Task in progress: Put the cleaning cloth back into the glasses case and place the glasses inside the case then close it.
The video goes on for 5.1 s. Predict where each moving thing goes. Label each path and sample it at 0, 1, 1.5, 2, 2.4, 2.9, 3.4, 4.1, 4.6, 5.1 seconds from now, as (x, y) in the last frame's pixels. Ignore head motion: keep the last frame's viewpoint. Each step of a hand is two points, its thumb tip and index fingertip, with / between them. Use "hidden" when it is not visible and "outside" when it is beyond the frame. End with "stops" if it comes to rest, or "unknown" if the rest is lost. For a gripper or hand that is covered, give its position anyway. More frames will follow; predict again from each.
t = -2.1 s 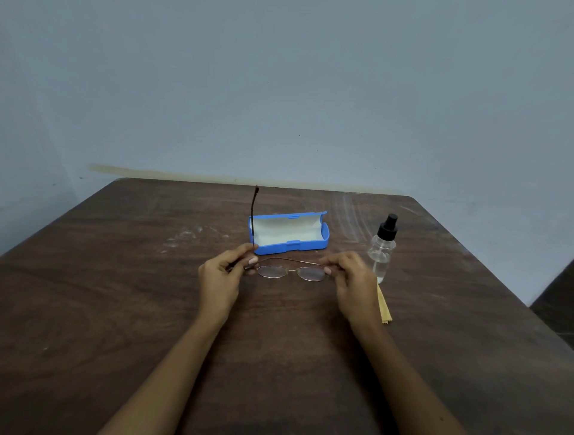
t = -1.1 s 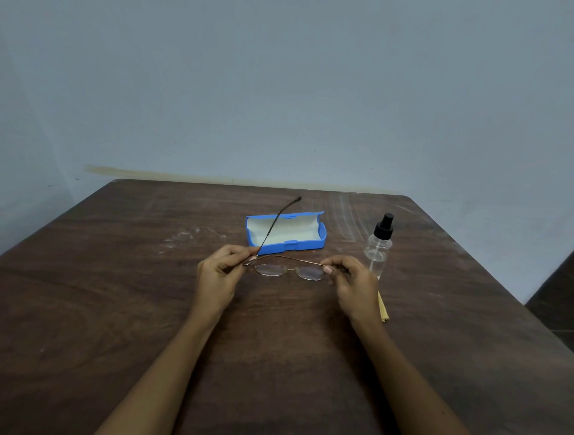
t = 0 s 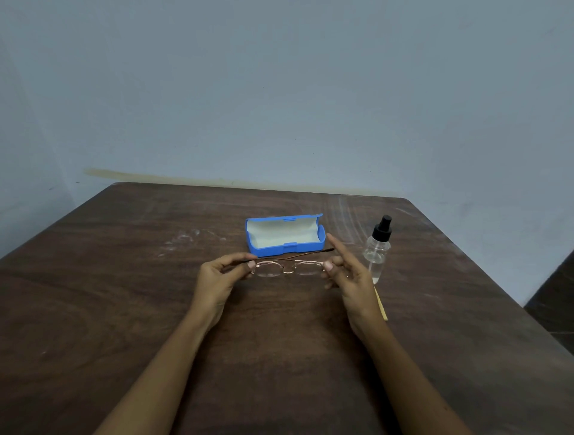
yellow cleaning cloth: (380, 304) (380, 304) (380, 304) (380, 304) (380, 304) (380, 304) (380, 304) (367, 302) (370, 301) (370, 297)
left hand: (252, 265)/(254, 256) (249, 267)/(252, 269) (252, 276)/(254, 275) (249, 277)/(250, 279) (248, 278)/(251, 277) (250, 276)/(250, 275) (291, 269)/(296, 265) (366, 317)/(366, 297) (367, 304)/(362, 302) (367, 280)/(364, 282)
right hand: (325, 262)/(327, 234) (321, 275)/(318, 267) (322, 273)/(316, 275) (321, 274)/(315, 274) (321, 275)/(315, 272) (325, 275)/(319, 274) (333, 267)/(331, 271) (382, 286)/(375, 279) (383, 292)/(371, 277) (370, 289)/(373, 282)

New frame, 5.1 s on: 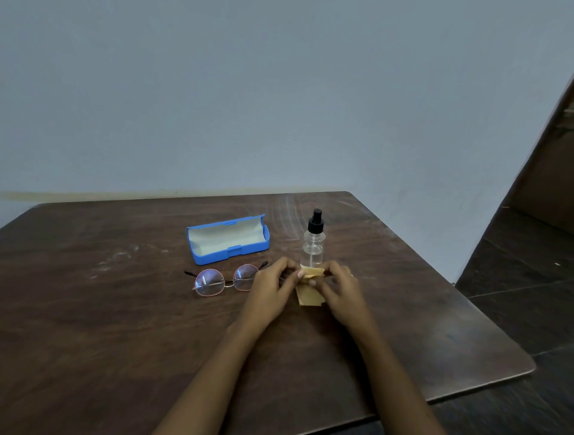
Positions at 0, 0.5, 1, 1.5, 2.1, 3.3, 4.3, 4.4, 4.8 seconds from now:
yellow cleaning cloth: (310, 287) (304, 270) (269, 255) (233, 248) stops
left hand: (304, 272)/(303, 274) (292, 247)/(290, 254) (230, 232)/(230, 232) (197, 237)/(192, 240) (193, 231)/(191, 238) (203, 234)/(188, 229) (193, 237)/(192, 231) (192, 236)/(190, 231) (177, 237)/(171, 237)
right hand: (310, 280)/(312, 273) (296, 274)/(302, 257) (284, 273)/(288, 253) (261, 245)/(263, 243) (263, 227)/(261, 227) (263, 229)/(257, 227) (269, 237)/(270, 228) (269, 236)/(270, 227) (267, 224)/(267, 218)

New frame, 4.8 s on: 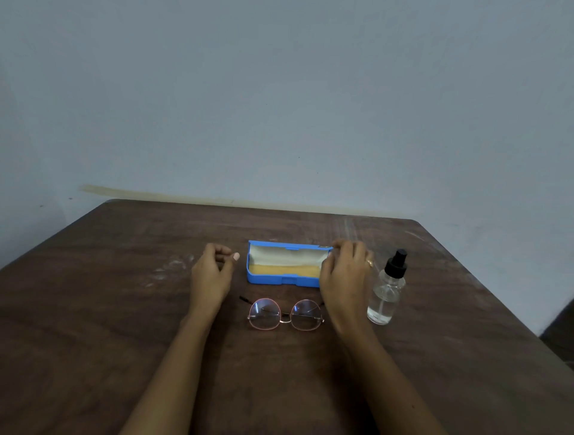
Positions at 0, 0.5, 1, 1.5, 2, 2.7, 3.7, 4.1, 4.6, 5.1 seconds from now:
round metal-framed glasses: (285, 315) (285, 315) (286, 316) (288, 308) (289, 295) (293, 304) (293, 267) (276, 268) (272, 282) (272, 279)
left hand: (234, 254)/(228, 253) (236, 303)/(230, 301) (243, 328)/(246, 317) (245, 312)/(246, 310) (271, 278)/(276, 274) (312, 249)/(315, 250) (275, 223)/(276, 230) (239, 239)/(243, 245) (233, 258)/(238, 270) (236, 266)/(238, 276)
right hand: (335, 255)/(335, 247) (344, 316)/(335, 307) (328, 324)/(324, 313) (331, 311)/(326, 311) (337, 289)/(328, 287) (319, 265)/(321, 256) (312, 302)/(303, 288) (309, 303)/(304, 291) (313, 291)/(308, 283) (306, 282)/(306, 274)

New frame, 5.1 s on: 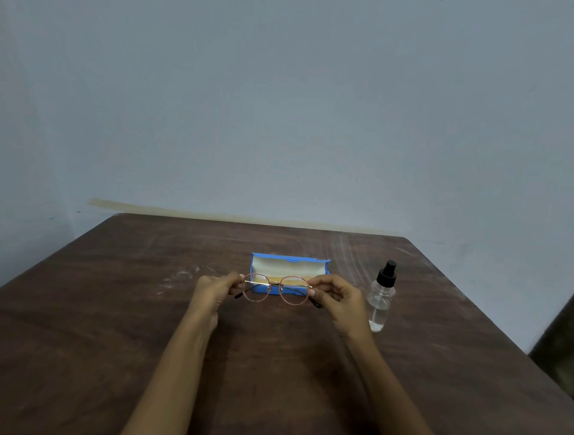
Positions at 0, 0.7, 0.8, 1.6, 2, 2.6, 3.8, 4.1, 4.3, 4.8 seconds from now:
round metal-framed glasses: (275, 287) (286, 272) (288, 272) (289, 274) (288, 277) (287, 277) hidden hidden hidden hidden
left hand: (242, 275)/(244, 285) (254, 258)/(253, 272) (256, 258)/(254, 272) (258, 257)/(257, 272) (259, 260)/(251, 269) (259, 261)/(252, 269) (263, 258)/(260, 259) (267, 266)/(256, 265) (267, 269)/(256, 264) (268, 272)/(266, 261)
right hand: (307, 291)/(307, 283) (321, 272)/(317, 265) (321, 272)/(318, 264) (320, 275)/(319, 270) (319, 277)/(318, 272) (319, 277)/(318, 269) (317, 266)/(320, 267) (316, 274)/(310, 263) (316, 277)/(308, 266) (305, 279)/(307, 271)

